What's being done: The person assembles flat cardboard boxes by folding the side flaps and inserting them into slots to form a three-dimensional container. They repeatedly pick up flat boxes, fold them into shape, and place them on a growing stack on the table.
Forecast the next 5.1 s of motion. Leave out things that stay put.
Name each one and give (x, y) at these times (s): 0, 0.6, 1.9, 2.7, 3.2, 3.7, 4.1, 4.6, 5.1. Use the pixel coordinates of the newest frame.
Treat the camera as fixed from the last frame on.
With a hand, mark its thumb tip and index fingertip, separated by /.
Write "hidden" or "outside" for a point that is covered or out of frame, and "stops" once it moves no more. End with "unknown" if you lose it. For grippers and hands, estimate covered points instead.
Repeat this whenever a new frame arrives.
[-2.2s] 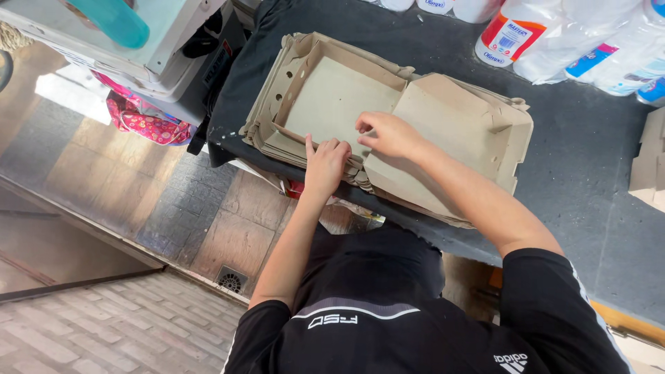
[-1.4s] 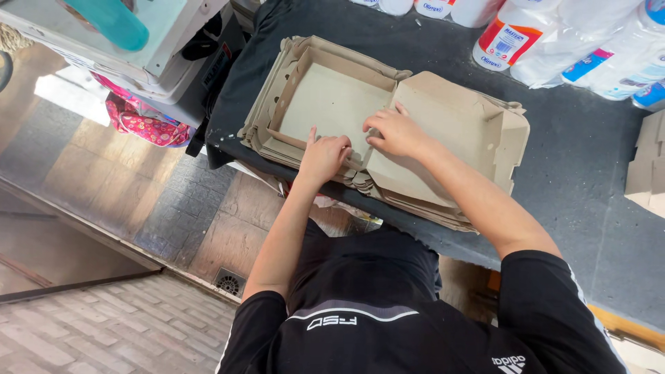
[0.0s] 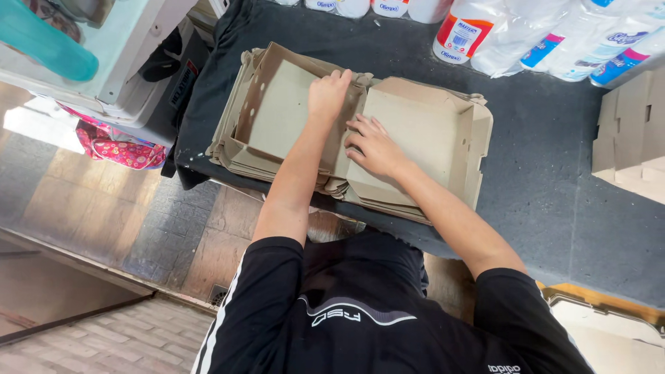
left hand: (340, 80)/(342, 83) (343, 80)/(345, 79) (249, 112)/(248, 103) (238, 117)/(239, 120) (239, 100)/(242, 98) (248, 77)/(253, 77) (261, 81)/(263, 76) (264, 94)/(261, 66) (263, 95)/(265, 75)
right hand: (346, 154)/(347, 147) (346, 153)/(346, 147) (318, 166)/(314, 159) (306, 169)/(302, 157) stops

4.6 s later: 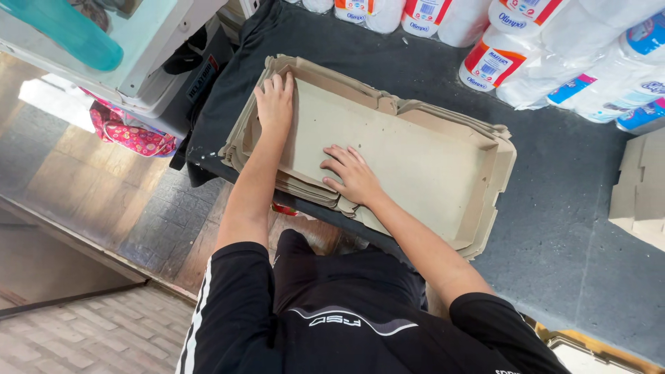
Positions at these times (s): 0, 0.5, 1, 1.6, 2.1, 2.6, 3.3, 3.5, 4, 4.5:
left hand: (287, 99)/(287, 71) (286, 100)/(290, 80) (294, 137)/(288, 119) (306, 169)/(299, 152) (358, 198)/(361, 190) (467, 251)/(477, 238) (480, 258)/(476, 240) stops
right hand: (324, 179)/(322, 168) (323, 179)/(322, 166) (318, 186)/(321, 166) (316, 188)/(317, 167) (361, 201)/(360, 191) (581, 211)/(596, 204) outside outside outside outside

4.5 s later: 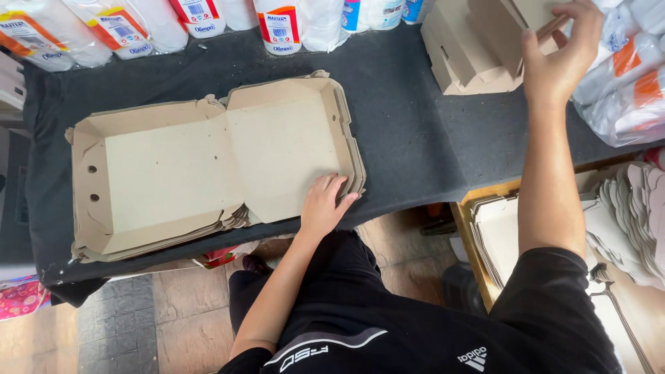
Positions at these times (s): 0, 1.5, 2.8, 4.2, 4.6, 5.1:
brown cardboard pizza box: (514, 21) (43, 284) (146, 204) (207, 162) (177, 175) (182, 182)
left hand: (355, 194)/(345, 180) (273, 190)/(247, 164) (164, 227)/(163, 195) (266, 187)/(269, 185) (285, 187)/(282, 181) (341, 191)/(343, 183)
right hand: (529, 35)/(553, 13) (323, 153)/(331, 124) (397, 86)/(402, 78) (391, 131)/(391, 119) (376, 156)/(372, 120) (350, 181)/(348, 143)

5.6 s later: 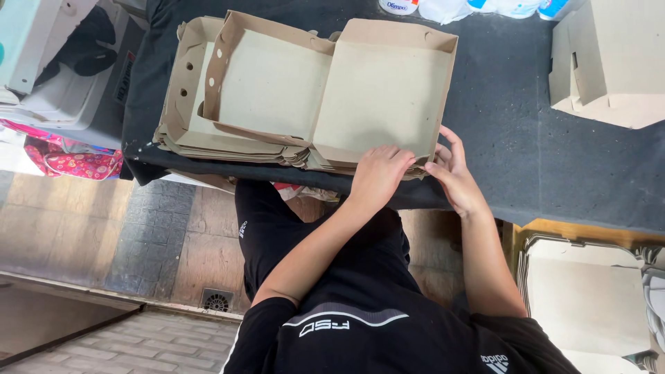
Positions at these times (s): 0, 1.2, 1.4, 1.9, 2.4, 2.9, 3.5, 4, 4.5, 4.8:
brown cardboard pizza box: (325, 93) (337, 95) (339, 96) (365, 96) (359, 93) (359, 84) (352, 81) (343, 84) (346, 92) (345, 94)
left hand: (412, 163)/(408, 162) (391, 167)/(385, 163) (391, 168)/(386, 165) (386, 169)/(386, 159) (380, 157)/(365, 125) (366, 160)/(366, 149) (337, 119)/(312, 89) (328, 128)/(299, 97) (325, 153)/(299, 129) (314, 161)/(285, 141)
right hand: (425, 166)/(439, 126) (445, 60)/(446, 42) (443, 53)/(439, 48) (435, 64)/(437, 59) (443, 67)/(444, 50) (372, 67)/(359, 71) (338, 92)/(334, 77) (344, 66)/(333, 60) (357, 25)/(362, 30) (344, 33)/(355, 34)

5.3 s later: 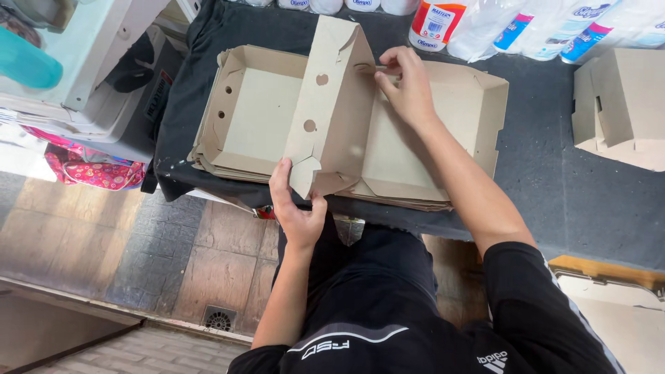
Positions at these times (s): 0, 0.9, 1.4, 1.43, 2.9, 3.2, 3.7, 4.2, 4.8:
brown cardboard pizza box: (376, 125) (359, 121) (349, 118) (349, 118) (347, 126) (343, 122) (345, 121) (345, 121) (351, 124)
left hand: (311, 195)/(286, 164) (291, 179)/(268, 144) (273, 174)/(248, 142) (268, 174)/(244, 144) (274, 141)/(248, 122) (268, 127)/(245, 109) (267, 131)/(245, 112) (265, 136)/(244, 118) (267, 136)/(246, 118)
right hand: (381, 74)/(382, 65) (353, 76)/(355, 70) (333, 78)/(340, 74) (332, 78)/(339, 71) (334, 107)/(333, 93) (334, 98)/(332, 84) (314, 89)/(302, 64) (309, 89)/(299, 68) (258, 89)/(243, 72)

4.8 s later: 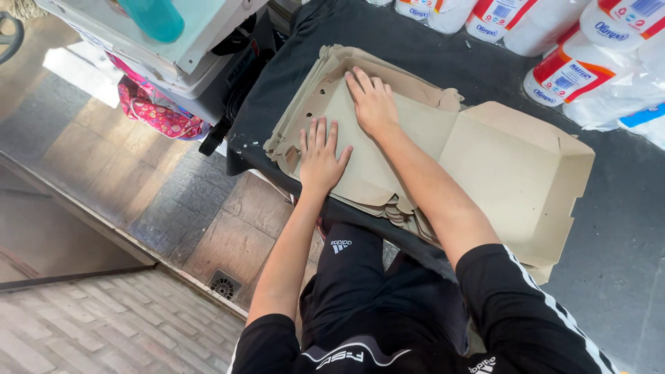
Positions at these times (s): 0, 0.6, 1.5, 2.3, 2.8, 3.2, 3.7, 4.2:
left hand: (352, 147)/(335, 122) (350, 145)/(333, 120) (351, 145)/(333, 123) (394, 195)/(394, 186) (391, 209)/(394, 202) (388, 206)/(389, 205) (392, 224)/(386, 222) (418, 197)/(412, 185)
right hand: (356, 95)/(347, 74) (353, 83)/(353, 64) (398, 176)/(392, 158) (413, 209)/(402, 195) (413, 207)/(400, 197) (410, 210)/(396, 199) (399, 216)/(387, 202) (402, 217)/(397, 211)

